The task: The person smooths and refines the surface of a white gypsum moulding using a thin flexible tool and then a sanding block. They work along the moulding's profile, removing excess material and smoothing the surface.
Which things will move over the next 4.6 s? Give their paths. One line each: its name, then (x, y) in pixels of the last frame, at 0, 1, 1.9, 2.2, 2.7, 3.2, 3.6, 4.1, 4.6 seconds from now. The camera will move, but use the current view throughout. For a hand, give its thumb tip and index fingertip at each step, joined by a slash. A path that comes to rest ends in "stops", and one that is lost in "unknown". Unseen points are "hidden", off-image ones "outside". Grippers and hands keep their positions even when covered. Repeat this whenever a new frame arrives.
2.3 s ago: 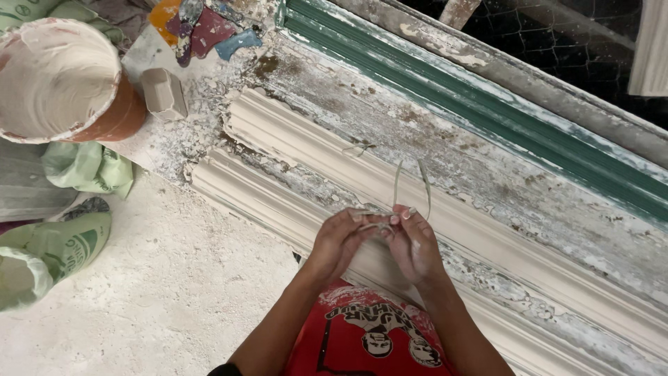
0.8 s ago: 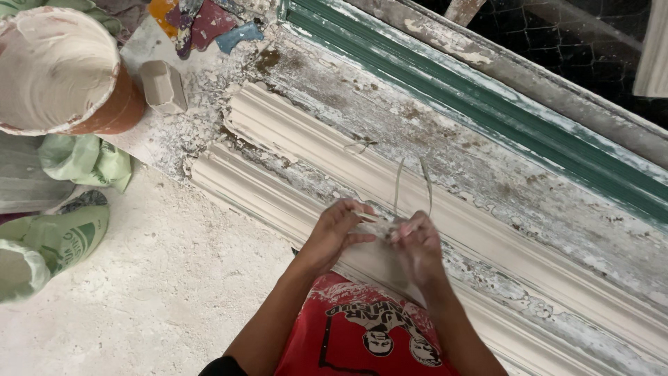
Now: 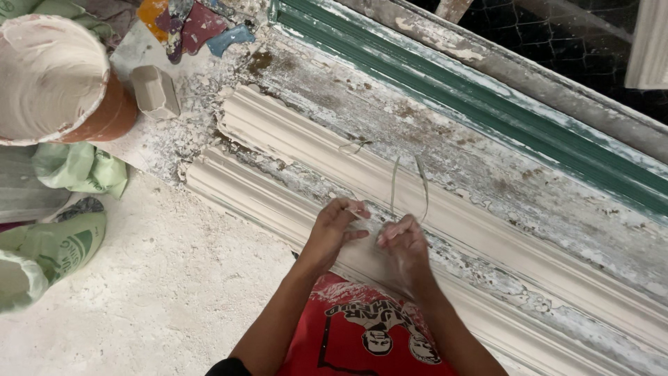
thin green fibre strip: (371, 222) (394, 237) (376, 227) (377, 230) (350, 201) (340, 155) (337, 140) stops
thin green fibre strip: (394, 184) (394, 184) (394, 184) (394, 184) (394, 184) (394, 184) (384, 190) (374, 212) (375, 210)
left hand: (355, 209)/(358, 212) (384, 250)/(390, 253) (358, 225)/(365, 228) (367, 240)/(368, 242) (345, 206)/(343, 201) (340, 161)/(344, 163) (351, 182)/(356, 195) (350, 164)/(362, 173) (339, 180)/(348, 193)
right hand: (387, 235)/(392, 237) (401, 226)/(404, 228) (393, 227)/(396, 230) (392, 220)/(393, 226) (376, 225)/(378, 228) (388, 223)/(405, 210) (388, 228)/(388, 224) (398, 234)/(395, 243) (417, 219)/(413, 232)

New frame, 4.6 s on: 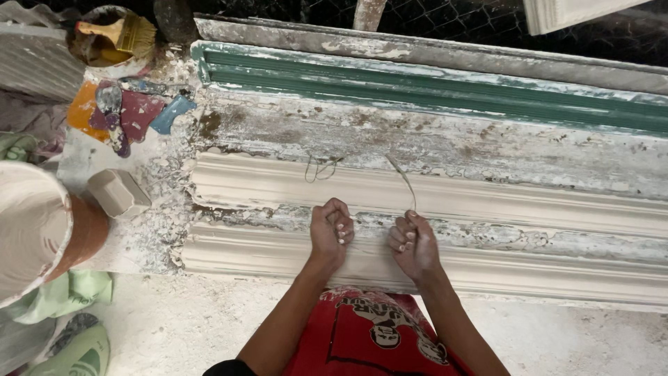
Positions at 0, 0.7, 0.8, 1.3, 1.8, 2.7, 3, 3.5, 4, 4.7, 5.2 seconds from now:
thin green fibre strip: (374, 221) (360, 216) (363, 210) (365, 206) (378, 230) (375, 204) (384, 204) (365, 221) (359, 202) (398, 208) (385, 269)
left hand: (328, 205)/(341, 214) (338, 202)/(347, 192) (339, 198)/(349, 189) (354, 196)/(355, 187) (376, 207)/(384, 198) (211, 189)/(231, 152) (259, 214)/(274, 182) (351, 240)/(365, 226) (337, 213)/(344, 213) (374, 239)/(372, 236) (377, 288)/(383, 285)
right hand: (410, 212)/(412, 225) (369, 218)/(358, 212) (369, 215)/(358, 209) (367, 211)/(359, 213) (375, 212)/(366, 213) (377, 210)/(369, 214) (384, 210)/(375, 215) (365, 234)/(359, 236) (407, 213)/(401, 205) (382, 222)/(373, 224) (379, 282)/(381, 287)

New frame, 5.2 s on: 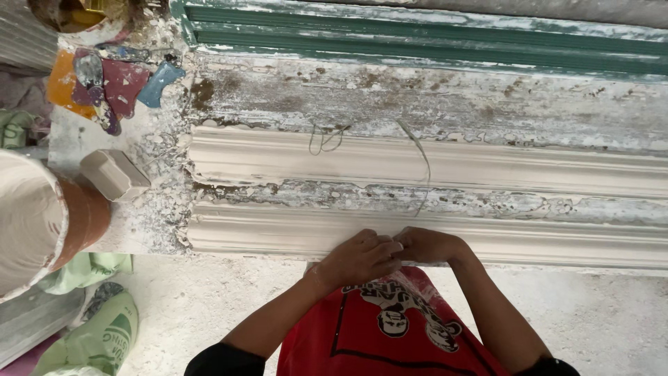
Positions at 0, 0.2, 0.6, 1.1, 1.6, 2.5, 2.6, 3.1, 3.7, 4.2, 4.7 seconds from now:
thin green fibre strip: (398, 247) (397, 245) (383, 235) (374, 211) (376, 181) (386, 182) (384, 184) (421, 177) (428, 211) (435, 209) (421, 195)
left hand: (389, 264)/(396, 261) (394, 264)/(398, 260) (381, 242)/(385, 239) (373, 200)/(378, 209) (369, 189)/(375, 184) (382, 187)/(385, 188) (384, 187)/(386, 187) (423, 183)/(419, 185) (431, 214)/(427, 219) (434, 212)/(428, 227) (409, 190)/(418, 191)
right hand: (391, 256)/(392, 259) (393, 253)/(396, 257) (391, 237)/(386, 240) (381, 203)/(380, 204) (379, 185)/(385, 184) (391, 186)/(391, 181) (392, 185)/(391, 181) (427, 173)/(423, 169) (435, 210)/(430, 195) (454, 204)/(448, 215) (446, 191)/(443, 194)

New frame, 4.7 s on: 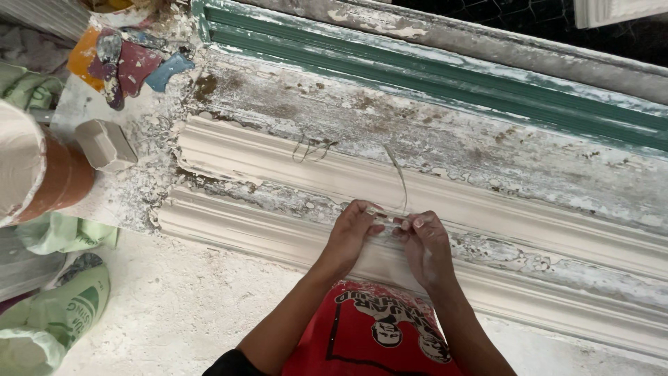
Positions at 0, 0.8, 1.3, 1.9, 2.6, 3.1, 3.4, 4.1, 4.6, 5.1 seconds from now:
thin green fibre strip: (389, 220) (399, 221) (396, 226) (402, 220) (354, 194) (319, 168) (316, 152) stops
thin green fibre strip: (402, 179) (402, 179) (402, 179) (402, 179) (402, 179) (402, 179) (402, 183) (377, 215) (396, 212) (400, 208)
left hand: (377, 212)/(386, 215) (377, 215)/(387, 224) (388, 217)/(381, 221) (396, 229)/(402, 237) (361, 194)/(354, 186) (327, 169)/(333, 174) (323, 176)/(322, 171) (352, 189)/(367, 201) (384, 214)/(391, 226) (393, 220)/(398, 228)
right hand: (417, 221)/(413, 224) (416, 223)/(421, 226) (412, 222)/(413, 227) (411, 215)/(415, 213) (381, 221)/(384, 221) (400, 205)/(409, 202) (401, 213)/(412, 209) (400, 227)/(388, 225) (411, 206)/(394, 211) (406, 205)/(385, 199)

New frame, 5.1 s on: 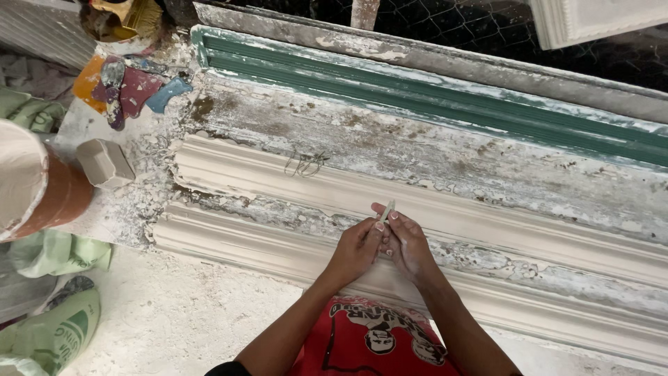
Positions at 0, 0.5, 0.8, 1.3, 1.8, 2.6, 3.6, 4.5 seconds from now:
thin green fibre strip: (385, 215) (386, 211) (379, 239) (391, 210) (387, 216) (401, 246) (381, 243) (413, 225)
left hand: (381, 229)/(387, 237) (374, 224)/(375, 212) (368, 244)/(377, 238) (358, 226)/(362, 222) (367, 236)/(368, 232) (391, 266)/(395, 265) (378, 257)/(385, 249) (401, 225)/(404, 222)
right hand: (393, 215)/(374, 210) (386, 219)/(375, 223) (380, 242)/(375, 242) (386, 228)/(377, 224) (376, 224)/(367, 221) (390, 254)/(387, 254) (390, 245)/(384, 242) (412, 226)/(420, 224)

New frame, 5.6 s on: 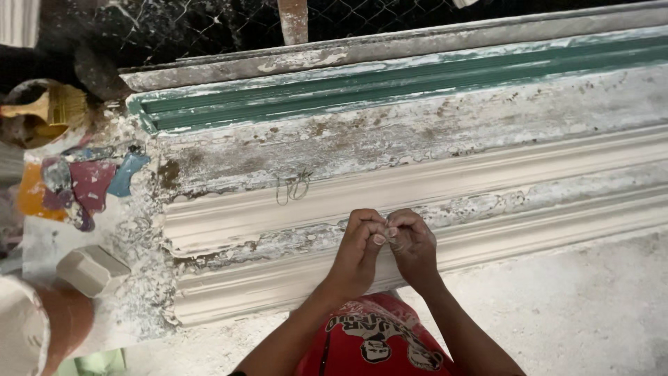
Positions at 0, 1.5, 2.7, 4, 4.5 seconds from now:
thin green fibre strip: (386, 229) (373, 257) (383, 270) (365, 247) (385, 262)
left hand: (383, 235)/(386, 233) (369, 264)/(368, 261) (380, 266)/(375, 278) (366, 234)/(374, 233) (379, 272)/(382, 279)
right hand: (389, 230)/(392, 224) (378, 260)/(378, 260) (396, 270)/(385, 272) (377, 272)/(378, 276) (400, 259)/(400, 261)

